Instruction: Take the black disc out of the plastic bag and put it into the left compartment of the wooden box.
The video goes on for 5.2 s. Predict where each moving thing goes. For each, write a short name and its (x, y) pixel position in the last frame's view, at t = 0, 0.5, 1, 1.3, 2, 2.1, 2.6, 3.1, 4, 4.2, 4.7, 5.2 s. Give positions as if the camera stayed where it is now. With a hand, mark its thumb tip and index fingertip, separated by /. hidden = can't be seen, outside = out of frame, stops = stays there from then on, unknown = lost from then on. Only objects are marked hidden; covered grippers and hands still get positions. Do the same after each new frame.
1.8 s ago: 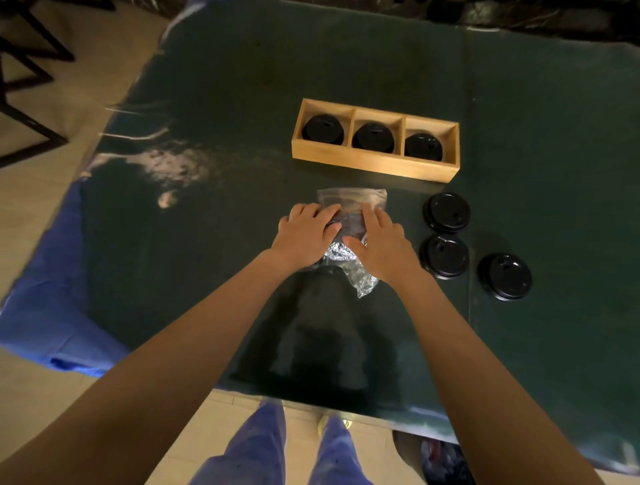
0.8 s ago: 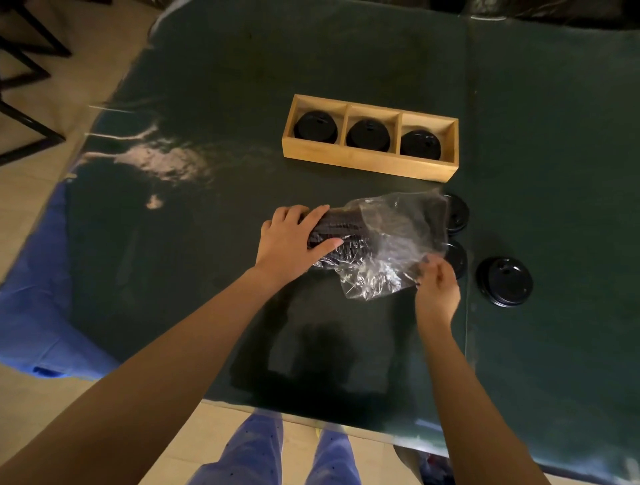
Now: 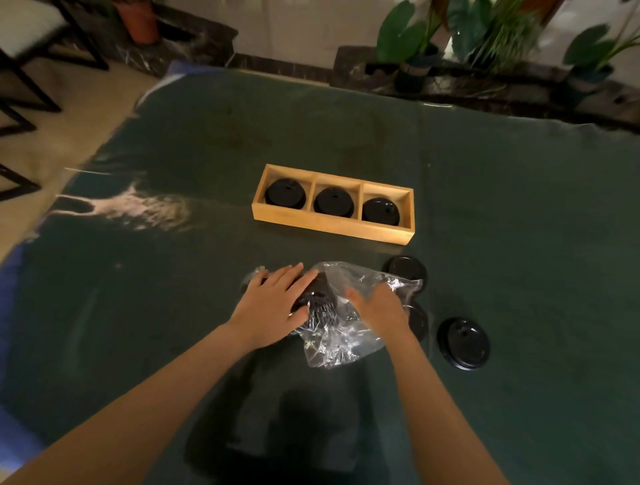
clear plastic bag: (338, 312) (351, 314) (357, 317) (357, 324) (355, 318) (355, 319) (357, 319) (357, 320) (356, 319) stops
stack of black lids: (320, 298) (318, 300) (321, 300) (322, 299) (330, 300) (330, 300) (325, 302) (324, 304) (328, 300) (336, 298) (353, 297) (352, 299)
left hand: (312, 305)/(313, 265) (312, 321)/(311, 272) (312, 321)/(310, 274) (313, 322)/(309, 271) (312, 316)/(310, 275) stops
right hand: (344, 286)/(360, 297) (372, 336)/(377, 313) (408, 294)/(419, 310) (389, 298)/(394, 307) (353, 331)/(357, 292) (339, 333)/(344, 282) (314, 338)/(313, 277) (308, 334)/(314, 276) (315, 317)/(334, 277) (333, 310)/(350, 274) (351, 303)/(382, 278) (358, 298)/(383, 276)

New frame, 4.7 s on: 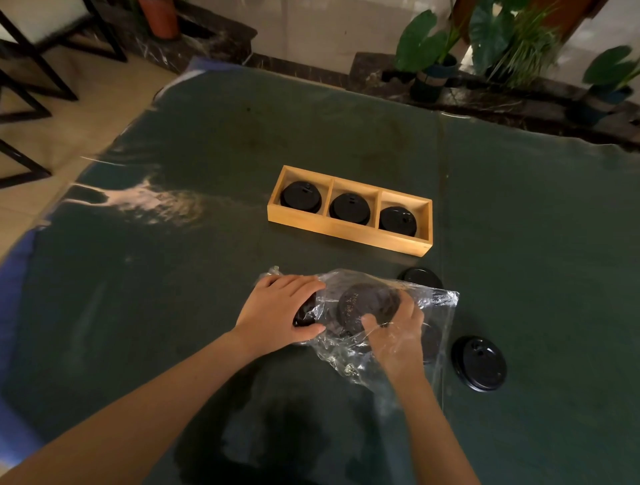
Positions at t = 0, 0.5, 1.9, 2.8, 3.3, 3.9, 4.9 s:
clear plastic bag: (366, 328) (366, 330) (362, 334) (368, 336) (371, 330) (363, 309) (335, 298)
stack of black lids: (367, 308) (365, 310) (372, 313) (371, 310) (454, 336) (329, 175) (298, 188)
left hand: (324, 325)/(321, 285) (325, 325)/(321, 285) (325, 322)/(322, 285) (325, 322)/(322, 285) (326, 325)/(323, 288) (332, 325)/(331, 284) (326, 334)/(325, 300)
right hand: (365, 314)/(397, 290) (372, 310)/(399, 288) (360, 345)/(391, 278) (360, 337)/(383, 273) (435, 378)/(448, 303) (316, 204)/(333, 150) (277, 213)/(285, 172)

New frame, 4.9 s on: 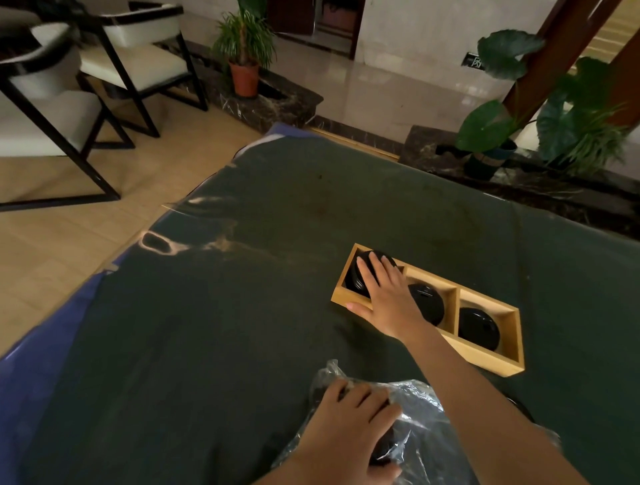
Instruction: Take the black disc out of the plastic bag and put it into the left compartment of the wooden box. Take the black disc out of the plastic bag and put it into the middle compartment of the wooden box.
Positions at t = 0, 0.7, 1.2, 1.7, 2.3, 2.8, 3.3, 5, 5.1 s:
clear plastic bag: (415, 432) (462, 475) outside outside outside outside outside outside outside
stack of black lids: (385, 445) (378, 427) (380, 426) (371, 429) (375, 439) (403, 445) (409, 447) hidden (625, 463)
stack of black lids: hidden hidden hidden hidden (351, 452) (367, 450) (368, 452) (351, 463) (353, 464)
left hand: outside/(399, 429) (407, 477)/(394, 377) (405, 455)/(395, 371) (401, 449)/(394, 373) (358, 406)/(373, 358) (371, 419)/(361, 404) (371, 420)/(365, 406) stops
right hand: (347, 299)/(361, 255) (557, 482)/(543, 476) outside/(388, 385) (361, 484)/(367, 383) (374, 473)/(373, 395) (406, 478)/(390, 409) outside/(407, 419) unknown

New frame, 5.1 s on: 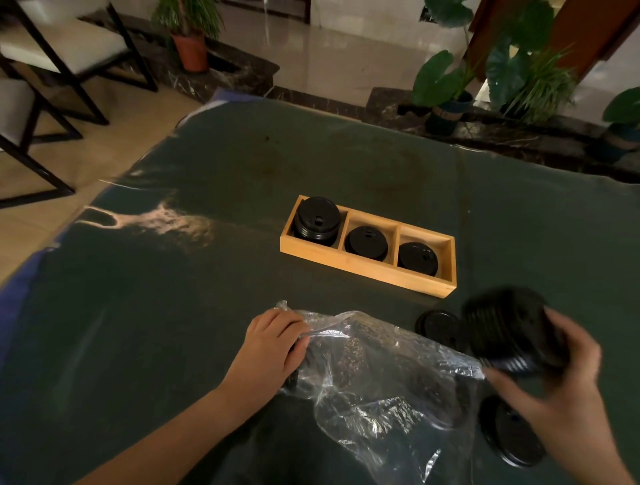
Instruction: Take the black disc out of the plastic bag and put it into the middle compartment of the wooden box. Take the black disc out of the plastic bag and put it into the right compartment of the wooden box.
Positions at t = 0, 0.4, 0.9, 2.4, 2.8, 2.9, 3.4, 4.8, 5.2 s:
clear plastic bag: (380, 385) (375, 382) (374, 382) (356, 366) (360, 368) (362, 368) (368, 370) (367, 382) (368, 379)
stack of black lids: (513, 332) (382, 226) (368, 235) stops
stack of black lids: (293, 376) (292, 380) (290, 378) (280, 359) (299, 354) (304, 353) (323, 348) (404, 392) (529, 308)
left hand: (304, 337)/(307, 332) (305, 337)/(308, 332) (303, 336)/(305, 332) (272, 323)/(278, 299) unknown
right hand: (468, 367)/(520, 298) (369, 251)/(397, 207) (355, 250)/(376, 221) (259, 392)/(267, 326) unknown

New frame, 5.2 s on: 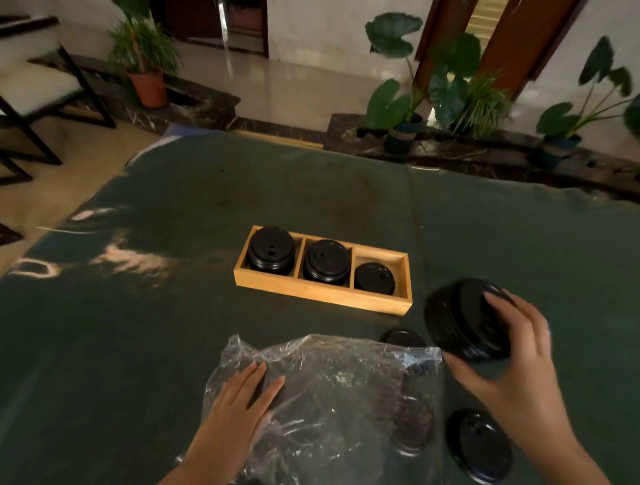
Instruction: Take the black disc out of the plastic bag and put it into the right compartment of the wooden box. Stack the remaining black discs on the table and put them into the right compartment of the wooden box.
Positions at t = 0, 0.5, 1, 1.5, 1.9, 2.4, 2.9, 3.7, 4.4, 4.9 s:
clear plastic bag: (330, 410) (325, 402) (325, 407) (330, 406) (333, 410) (337, 432) (257, 438) stops
stack of black lids: (470, 320) (377, 265) (374, 269) (373, 270) (378, 273) stops
black cup lid: (404, 348) (404, 348) (404, 348) (404, 348) (404, 348) (404, 348) (411, 353) (410, 440) hidden hidden
black cup lid: (480, 445) (480, 445) (480, 445) (480, 445) (480, 445) (494, 447) (488, 446) (448, 416) (414, 423) (423, 398)
left hand: (268, 402)/(271, 389) (265, 388)/(268, 395) (272, 399)/(263, 403) (262, 424)/(274, 392) (303, 340)/(312, 314) (428, 331)/(415, 319) (424, 374)/(413, 323) (437, 473)/(417, 385) (411, 423)/(396, 372) (416, 398)/(405, 351)
right hand: (434, 348)/(469, 291) (366, 285)/(384, 250) (363, 280)/(381, 253) (363, 290)/(382, 256) (420, 284)/(427, 267) (471, 460)/(500, 410) (462, 460)/(494, 421) (426, 441)/(452, 384) (397, 454)/(426, 393) (412, 430)/(444, 373)

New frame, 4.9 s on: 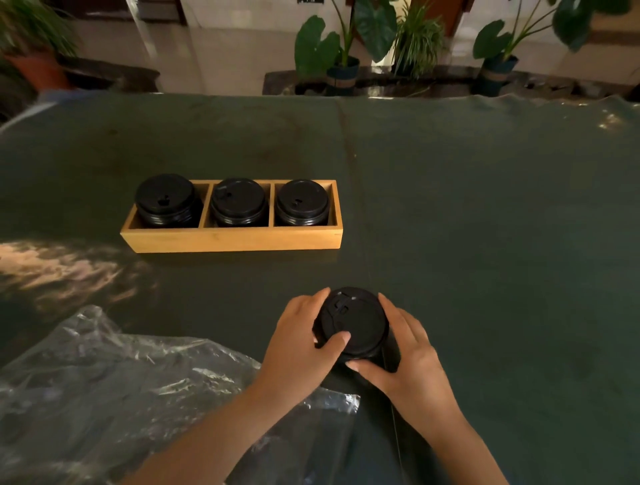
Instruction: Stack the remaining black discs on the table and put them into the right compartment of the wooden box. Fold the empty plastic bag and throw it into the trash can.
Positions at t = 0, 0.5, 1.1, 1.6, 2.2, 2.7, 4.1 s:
clear plastic bag: (150, 405) (150, 405) (150, 405) (150, 405) (168, 448) (148, 400) (102, 391)
black cup lid: (352, 323) (306, 181) (305, 194) (300, 192) stops
left hand: (347, 326)/(331, 278) (299, 184)/(280, 154) (297, 196)/(285, 172) (292, 196)/(277, 153) (149, 303)/(139, 286) outside outside
right hand: (348, 363)/(376, 291) (306, 213)/(327, 162) (301, 217)/(325, 177) (307, 218)/(338, 170) (193, 348)/(209, 361) (224, 298)/(222, 316) (342, 329)/(301, 307)

